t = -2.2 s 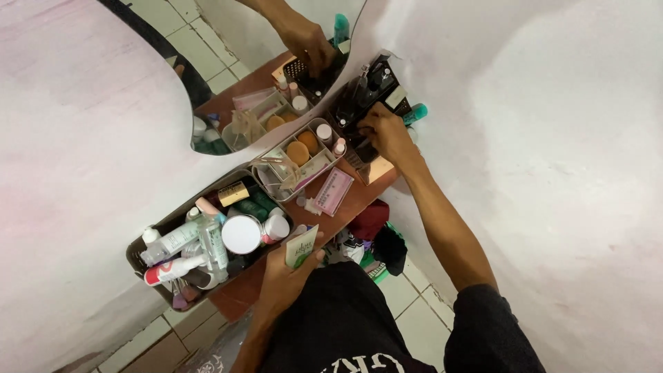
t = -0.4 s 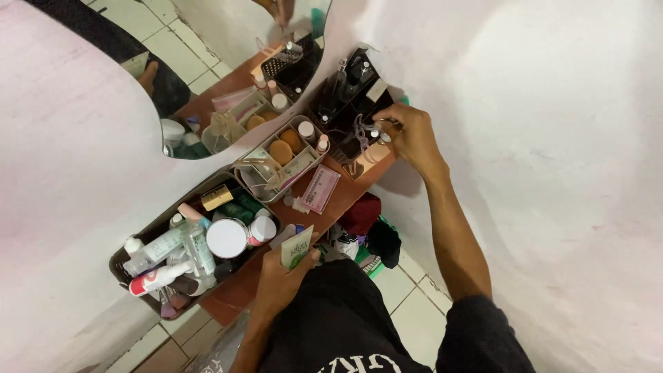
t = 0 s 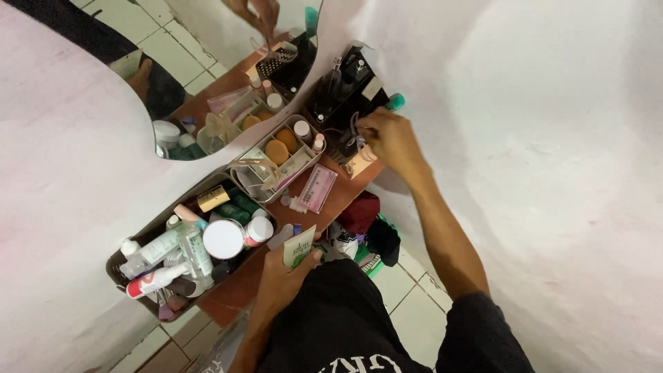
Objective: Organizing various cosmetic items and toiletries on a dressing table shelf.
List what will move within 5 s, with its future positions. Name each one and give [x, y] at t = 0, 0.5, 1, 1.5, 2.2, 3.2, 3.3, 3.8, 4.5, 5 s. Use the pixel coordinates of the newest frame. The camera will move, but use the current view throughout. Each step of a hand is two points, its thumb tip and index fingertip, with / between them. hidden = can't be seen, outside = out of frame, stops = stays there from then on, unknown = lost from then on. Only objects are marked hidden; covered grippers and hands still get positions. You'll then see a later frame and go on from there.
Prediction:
pale green Glow Spa tube: [298, 248] [288, 249] [292, 249] [289, 250] [297, 238] [314, 160] [310, 160] [288, 179] [290, 184] [296, 180]
lilac eyelash curler: [354, 132] [352, 128] [361, 128] [342, 147] hidden hidden hidden hidden hidden hidden
curved pink beauty tool: hidden hidden hidden hidden hidden [365, 132] [364, 131] [360, 120] [358, 139] [350, 141]
small metal tweezers: hidden hidden hidden hidden hidden [346, 140] [344, 142] [327, 154] [328, 164] [331, 177]
left hand: [318, 252]/[317, 236] [306, 253]/[306, 236] [310, 253]/[309, 237] [307, 251]/[306, 237] [315, 235]/[309, 219] [343, 155]/[339, 144] [345, 155]/[340, 143] [318, 166]/[314, 162] [315, 171]/[313, 167] [327, 169]/[322, 165]
right hand: [366, 131]/[360, 122] [368, 143]/[376, 130] [386, 134]/[386, 127] [353, 138]/[350, 123] [340, 143]/[342, 146] [350, 146]/[354, 142] [351, 142]/[358, 137] [374, 122]/[364, 112] [360, 131]/[362, 121] [336, 185]/[330, 174]

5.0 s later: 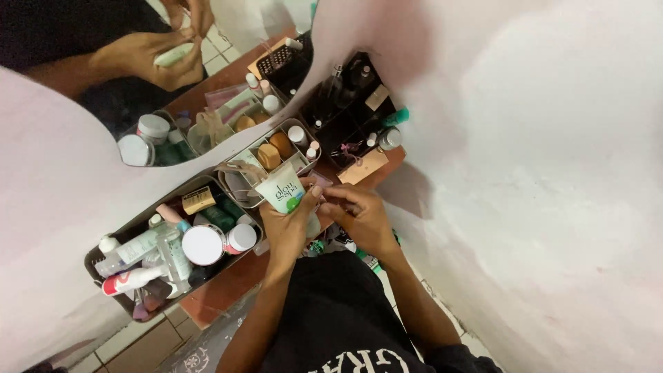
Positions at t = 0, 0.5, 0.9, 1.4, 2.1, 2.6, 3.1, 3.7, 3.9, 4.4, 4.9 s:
pale green Glow Spa tube: [286, 194] [313, 198] [307, 197] [364, 120] [355, 124] stops
clear bottle with pale label: [127, 253] [127, 253] [127, 253] [127, 253] [127, 253] [130, 250] [124, 245] [133, 260] [224, 223] hidden hidden
clear greenish bottle: [173, 255] [173, 255] [173, 255] [173, 255] [173, 255] [173, 255] [172, 247] [285, 222] [357, 231] [433, 231] [407, 179]
left hand: [317, 188]/[313, 182] [338, 199]/[338, 190] [324, 192]/[318, 184] [338, 204]/[300, 158] [202, 296]/[193, 270] [125, 274]/[103, 243] [114, 262]/[97, 248] [104, 277]/[71, 259] [216, 231]/[203, 205] [345, 133]/[357, 119] [342, 136]/[353, 129]
right hand: [326, 204]/[321, 191] [396, 136]/[393, 129] [376, 138]/[378, 127] [375, 124]/[380, 109] [357, 121]/[362, 108] [177, 249]/[166, 229] [163, 245]/[169, 218] [300, 220]/[282, 199] [357, 234]/[336, 209] [440, 251]/[429, 221] [400, 188]/[409, 171]

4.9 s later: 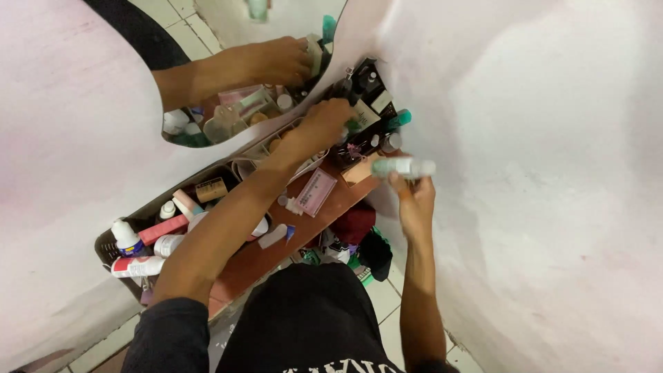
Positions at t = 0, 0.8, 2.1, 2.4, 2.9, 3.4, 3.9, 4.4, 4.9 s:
clear greenish bottle: [403, 168] [414, 107] [369, 99] [363, 93] [358, 98] [353, 104] [347, 111] stops
wide round white jar: [205, 226] [205, 226] [205, 226] [205, 226] [205, 226] [205, 226] [186, 233] [164, 212] [268, 233]
left hand: [341, 127]/[351, 120] [356, 117]/[368, 112] [345, 113]/[348, 110] [345, 121]/[354, 96] [356, 160]/[357, 140] [274, 232]/[277, 211] [121, 266]/[117, 246] [152, 260]/[143, 237] [259, 222]/[271, 203]
right hand: [396, 175]/[404, 160] [405, 109]/[428, 90] [367, 108]/[375, 82] [366, 98]/[371, 76] [359, 103]/[355, 87] [340, 98]/[346, 77] [185, 246]/[159, 216] [159, 224]/[165, 204] [258, 265]/[264, 243]

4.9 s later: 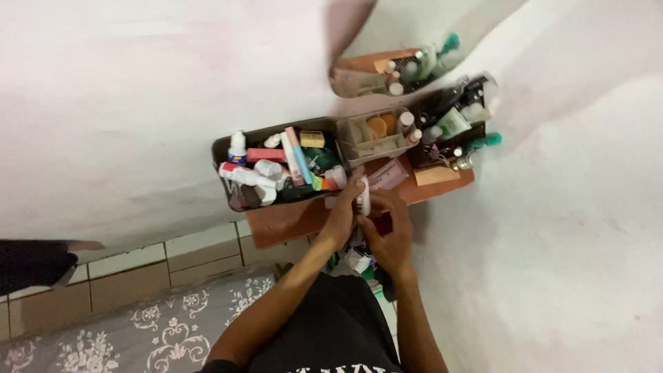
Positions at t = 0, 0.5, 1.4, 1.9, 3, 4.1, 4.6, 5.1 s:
wide round white jar: [363, 197] [397, 199] [423, 189] [392, 184] [398, 176] stops
flat pink box: [387, 176] [387, 176] [393, 182] [318, 239] [294, 219] stops
small white jar with red label: [334, 179] [334, 179] [334, 179] [334, 179] [406, 179] hidden [399, 170] [399, 170]
green spray bottle with clear cap: [310, 170] [310, 170] [310, 170] [310, 170] [310, 170] [335, 159] [467, 151] [377, 192]
left hand: [358, 184]/[366, 174] [388, 201]/[386, 187] [385, 206]/[383, 175] [311, 258]/[304, 228] [315, 246]/[317, 235] [290, 228]/[288, 214] [327, 213]/[328, 197] [390, 197]/[388, 173]
right hand: [362, 214]/[377, 196] [388, 207]/[416, 184] [447, 190]/[423, 181] [400, 180]/[407, 178] [394, 181]/[407, 158] [352, 155]/[358, 133] [537, 155]/[544, 126] [399, 206]/[397, 192]

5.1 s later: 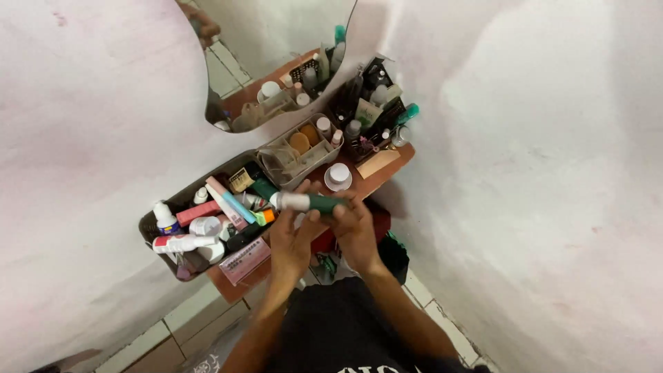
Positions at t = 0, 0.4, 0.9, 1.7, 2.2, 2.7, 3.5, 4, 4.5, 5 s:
green spray bottle with clear cap: [314, 203] [263, 238] [195, 289] [187, 264] [266, 151] [307, 132] [293, 156] stops
small gold box: [240, 180] [240, 180] [230, 177] [253, 153] hidden hidden hidden hidden hidden hidden
dark green bottle with white cap: [266, 191] [266, 191] [266, 191] [266, 191] [266, 191] [266, 191] [252, 182] [245, 178] [247, 180] [240, 182]
slim pink and blue tube: [231, 200] [231, 200] [231, 200] [231, 200] [231, 200] [231, 200] [231, 200] [211, 184] [215, 181] [185, 187]
left hand: [316, 209]/[310, 185] [265, 242]/[262, 225] [225, 267]/[219, 262] [205, 262]/[198, 237] [294, 158]/[272, 136] [317, 145]/[308, 124] [268, 159]/[270, 144] [251, 199]/[242, 198] [246, 203]/[240, 190] [217, 200]/[224, 181]
right hand: [335, 211]/[331, 197] [307, 203]/[302, 195] [244, 173]/[244, 167] [278, 163]/[270, 142] [324, 137]/[317, 135] [335, 139]/[322, 130] [292, 190]/[289, 175] [272, 206]/[262, 193] [266, 197]/[264, 193] [268, 170]/[269, 152]

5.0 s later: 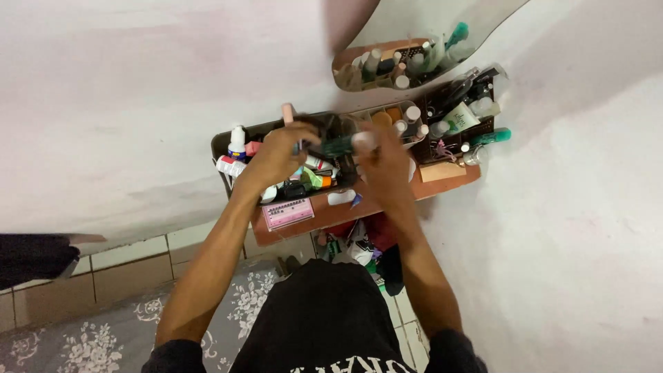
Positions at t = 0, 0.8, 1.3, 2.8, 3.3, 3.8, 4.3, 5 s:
dark green bottle with white cap: [342, 145] [332, 172] [212, 227] [232, 252] [234, 227] [224, 234] [259, 331] outside
slim pink and blue tube: [292, 130] [293, 160] [189, 232] [213, 262] [215, 240] [204, 250] [239, 348] outside
white spray bottle with red label: [232, 167] [232, 167] [232, 167] [244, 218] [236, 198] [226, 204] [280, 278] outside
small white bottle with blue label: [237, 143] [237, 143] [237, 143] [270, 165] [253, 176] [229, 162] [284, 278] outside
long coral pink box: [254, 148] [254, 148] [263, 154] [304, 192] stops
left hand: [302, 153]/[318, 138] [300, 158]/[293, 124] [203, 215]/[205, 195] [222, 237]/[220, 217] [217, 214]/[209, 199] [211, 223]/[209, 203] [254, 328]/[247, 307] outside
right hand: [367, 144]/[373, 127] [353, 148]/[356, 133] [242, 165]/[246, 148] [275, 161]/[268, 160] [258, 187]/[237, 172] [220, 192]/[209, 161] [258, 324]/[240, 309] [332, 354]/[320, 344]

